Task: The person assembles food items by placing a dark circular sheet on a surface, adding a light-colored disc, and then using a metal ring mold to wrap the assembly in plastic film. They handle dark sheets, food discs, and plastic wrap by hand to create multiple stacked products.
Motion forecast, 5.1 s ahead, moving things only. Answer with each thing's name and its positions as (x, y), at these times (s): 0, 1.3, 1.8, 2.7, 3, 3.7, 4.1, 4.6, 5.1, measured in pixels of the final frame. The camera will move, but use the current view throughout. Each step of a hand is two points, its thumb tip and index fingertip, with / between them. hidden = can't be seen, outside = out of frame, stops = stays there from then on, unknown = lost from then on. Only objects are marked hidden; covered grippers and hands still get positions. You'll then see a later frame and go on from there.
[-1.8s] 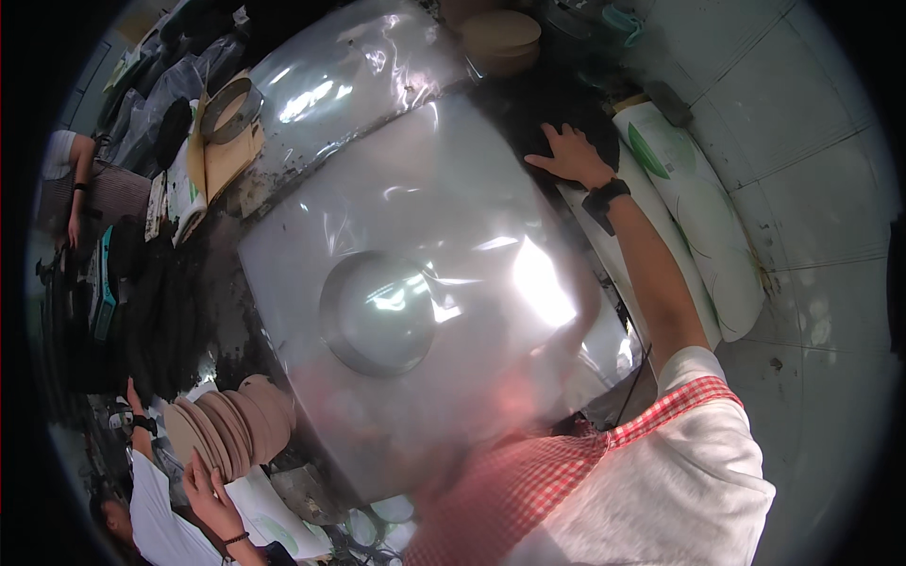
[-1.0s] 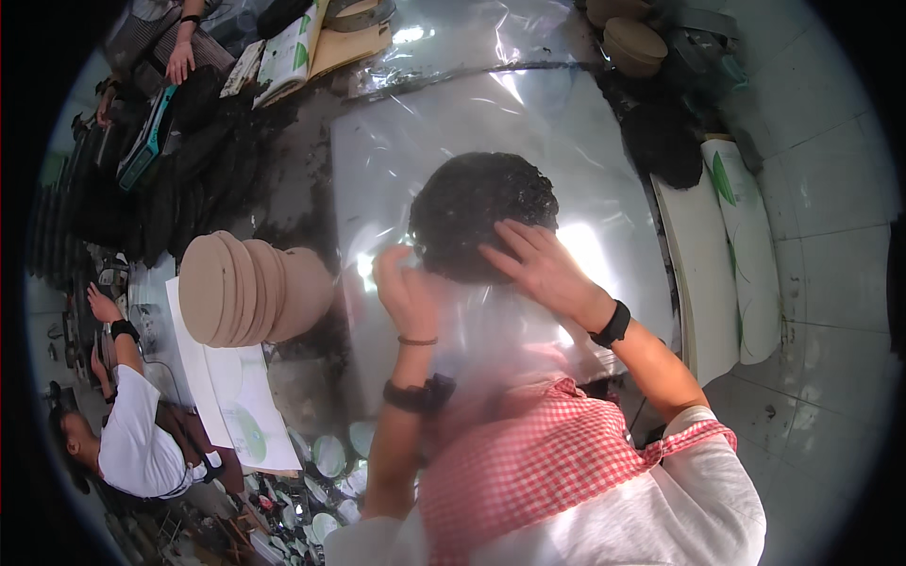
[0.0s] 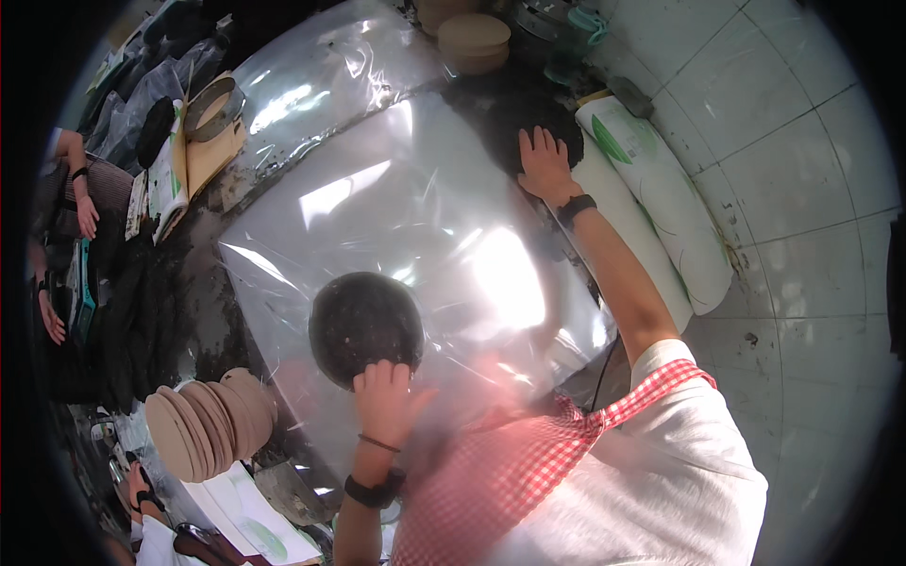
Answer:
dark circular sheet: (534, 133) (378, 357) (382, 343) (392, 319) (395, 319) (391, 321) (388, 316) (377, 331) (377, 331)
clear plastic film: (403, 297) (400, 350) (385, 337) (367, 353) (367, 366) (395, 318) (389, 315) (377, 331) (377, 331)
left hand: (427, 388)/(404, 376) (423, 365)/(410, 332) (424, 354)/(417, 318) (385, 426)/(386, 420) (440, 463)/(435, 449) (380, 333)/(378, 317) (395, 333)/(364, 286) (396, 325)/(383, 290) (395, 330)/(377, 296)
right hand: (523, 158)/(527, 133) (507, 363)/(507, 352) (394, 280)/(381, 259) (386, 355)/(348, 325) (395, 356)/(355, 327) (417, 358)/(403, 326) (389, 334)/(380, 317) (616, 153)/(617, 153) (616, 144)/(626, 137)

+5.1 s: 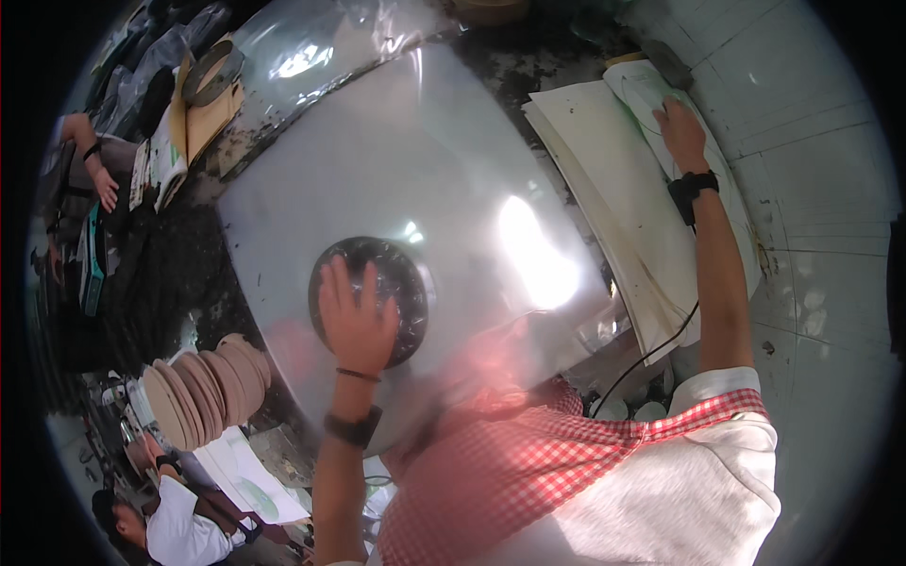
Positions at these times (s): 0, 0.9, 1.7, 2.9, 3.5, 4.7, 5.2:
metal ring mold: (372, 300) (372, 300) (369, 302) (434, 238) (422, 404) (348, 276) (348, 276)
dark circular sheet: hidden hidden hidden hidden hidden (198, 255) (168, 263)
clear plastic film: hidden hidden hidden (383, 308) (385, 282) (389, 260) (389, 260)
round green and white label: (654, 102) (344, 317) (327, 326) hidden hidden hidden hidden
left hand: (387, 301)/(367, 265) (405, 323)/(381, 287) (341, 314)/(311, 285) (358, 434)/(358, 429) (345, 371)/(336, 370) (175, 426)/(163, 404) (185, 422)/(166, 404)
right hand: (650, 113)/(662, 106) (388, 345)/(362, 304) (379, 349)/(382, 334) (445, 314)/(447, 312) (480, 462)/(486, 445) (214, 282)/(196, 270) (194, 284)/(177, 275)

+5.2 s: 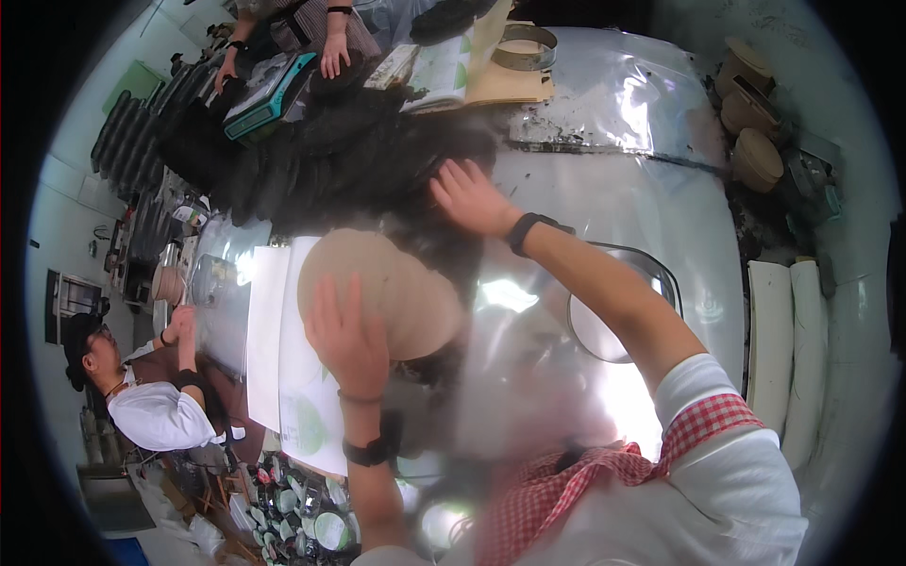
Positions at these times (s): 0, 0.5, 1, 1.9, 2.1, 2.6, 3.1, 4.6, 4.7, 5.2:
dark circular sheet: (439, 163) (605, 154) (763, 247) (734, 239) (632, 306) (610, 310) (603, 338) hidden hidden hidden
dark circular sheet: hidden hidden hidden (769, 268) (769, 268) (769, 268) (776, 259) (604, 343) stops
tan round disc: (351, 290) (351, 289) (341, 280) (622, 311) hidden hidden hidden hidden hidden hidden
clear plastic film: (602, 297) (602, 297) (602, 297) (602, 297) (602, 297) (602, 297) (602, 297) (615, 344) stops
left hand: (365, 313)/(353, 278) (360, 307)/(349, 272) (350, 317)/(343, 280) (580, 338)/(595, 312) (608, 322)/(594, 279) (597, 355)/(610, 269) (599, 405)/(591, 394) (623, 373)/(634, 340) (623, 376)/(633, 343) (624, 380)/(635, 354)
right hand: (447, 202)/(436, 179) (612, 207)/(609, 173) (752, 294)/(760, 270) (735, 301)/(738, 276) (648, 372)/(643, 349) (619, 344)/(621, 270) (749, 244)/(768, 235) (771, 377)/(768, 371) (751, 355)/(744, 347) (692, 365)/(691, 336)

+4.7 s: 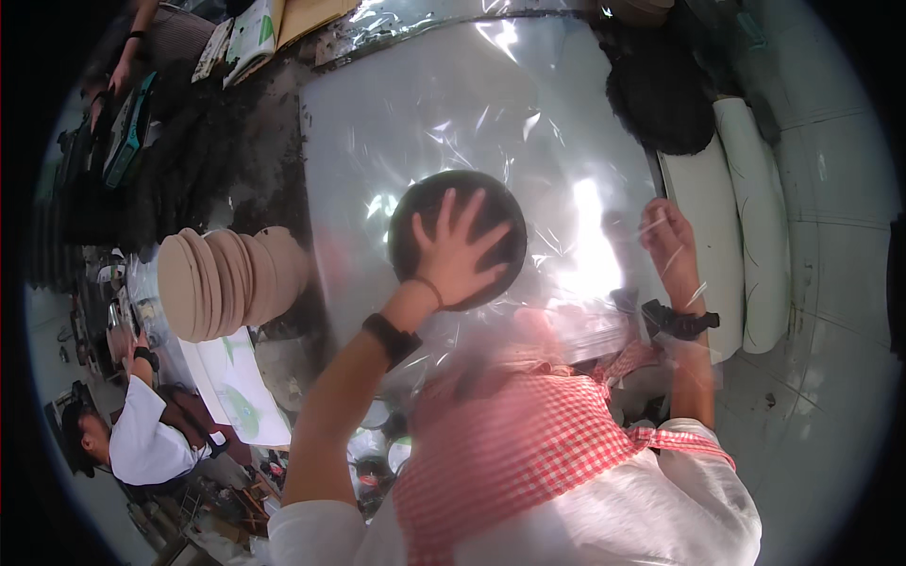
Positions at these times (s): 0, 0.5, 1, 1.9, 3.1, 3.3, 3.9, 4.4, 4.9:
dark circular sheet: (457, 241) (467, 240) (474, 226) (480, 239) stops
round green and white label: hidden hidden hidden hidden hidden (783, 314) (763, 302) (784, 306) (565, 231)
left hand: (497, 272)/(501, 230) (503, 275)/(511, 241) (464, 305)/(468, 274) (442, 240)/(426, 188) (482, 235)/(488, 201) (476, 234)/(480, 198) (469, 227)/(474, 192) (470, 227)/(475, 189) (487, 243)/(475, 200)
right hand: (656, 219)/(644, 209) (563, 245)/(560, 207) (461, 244)/(454, 210) (483, 278)/(448, 231) (753, 290)/(782, 288) (732, 298)/(733, 276) (745, 315)/(750, 312) (800, 339)/(800, 339) (580, 266)/(552, 240)

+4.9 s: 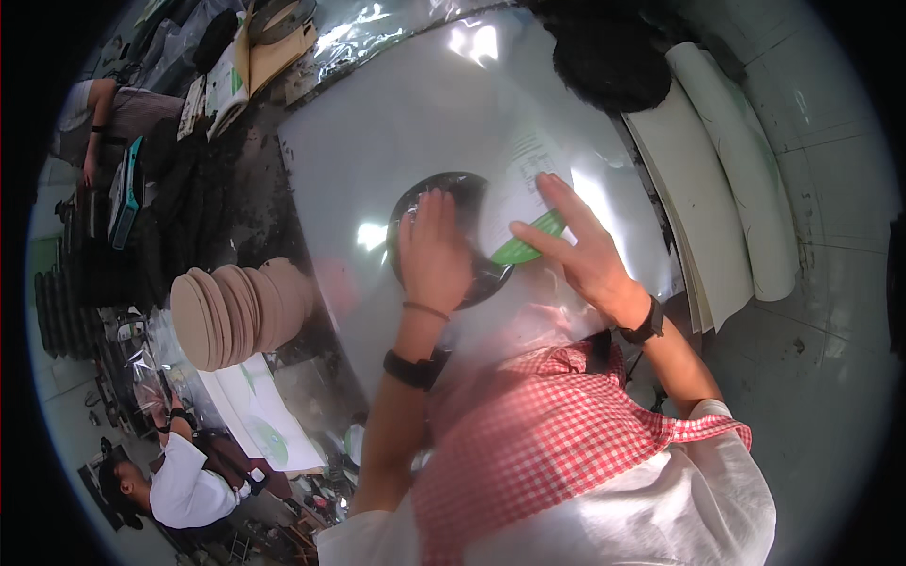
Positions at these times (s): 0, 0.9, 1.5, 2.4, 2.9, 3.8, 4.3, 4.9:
metal ring mold: (453, 241) (453, 241) (456, 245) (530, 203) (530, 185) (429, 190) stops
dark circular sheet: (613, 62) (613, 62) (613, 62) (613, 62) (613, 62) (613, 62) (610, 59) (577, 55)
tan round disc: (191, 321) (191, 321) (191, 321) (191, 321) (191, 321) (191, 321) (191, 329) (227, 238)
clear plastic film: hidden hidden hidden hidden (457, 239) (462, 209) stops
round green and white label: (527, 205) (439, 250) (448, 245) hidden hidden hidden hidden hidden
left hand: (468, 238)/(448, 201) (415, 265)/(410, 233) (501, 257)/(484, 217) (379, 380)/(350, 353) (413, 337)/(416, 330) (407, 348)/(404, 331) (209, 336)/(191, 311) (239, 313)/(220, 270)
right hand: (555, 237)/(518, 217) (430, 252)/(421, 204) (491, 206)/(500, 197) (530, 273)/(532, 255) (538, 254)/(546, 250) (539, 323)/(527, 295) (570, 97)/(591, 54) (609, 74)/(606, 54)

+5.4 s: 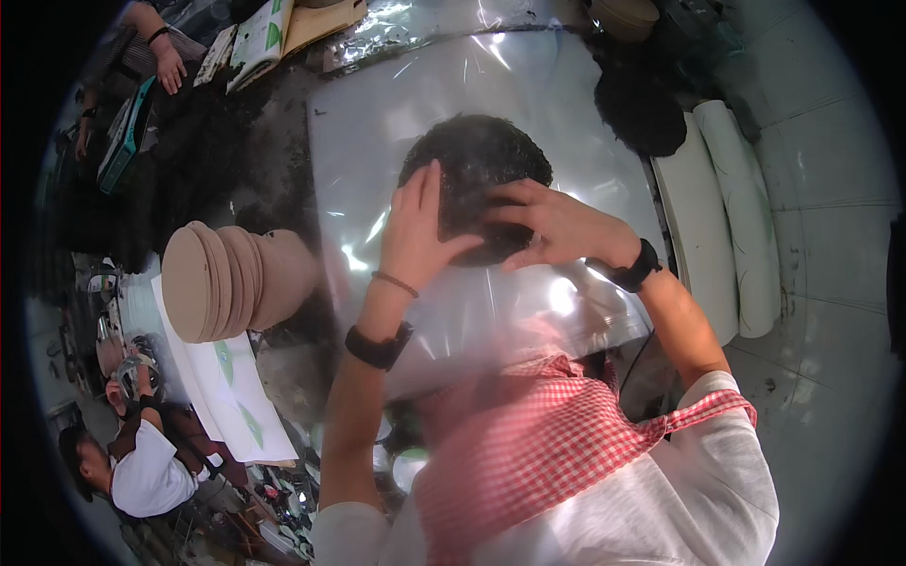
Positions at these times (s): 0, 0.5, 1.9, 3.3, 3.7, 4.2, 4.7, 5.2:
dark circular sheet: (640, 109) (640, 109) (473, 250) (454, 251) (456, 256) (452, 256) (467, 260) (463, 258)
clear plastic film: (474, 212) (474, 212) (474, 212) (474, 212) (474, 212) (470, 244) (480, 246) (461, 252)
left hand: (471, 235)/(430, 162) (469, 242)/(461, 154) (411, 254)/(390, 219) (494, 277)/(494, 231) (498, 280)/(492, 242) (488, 267)/(487, 234) (505, 272)/(503, 241) (498, 281)/(498, 247)
right hand: (513, 266)/(485, 207) (491, 237)/(475, 157) (524, 209)/(519, 198) (506, 243)/(501, 219) (506, 225)/(504, 193) (595, 294)/(605, 276) (650, 234)/(642, 241) (549, 267)/(553, 213)

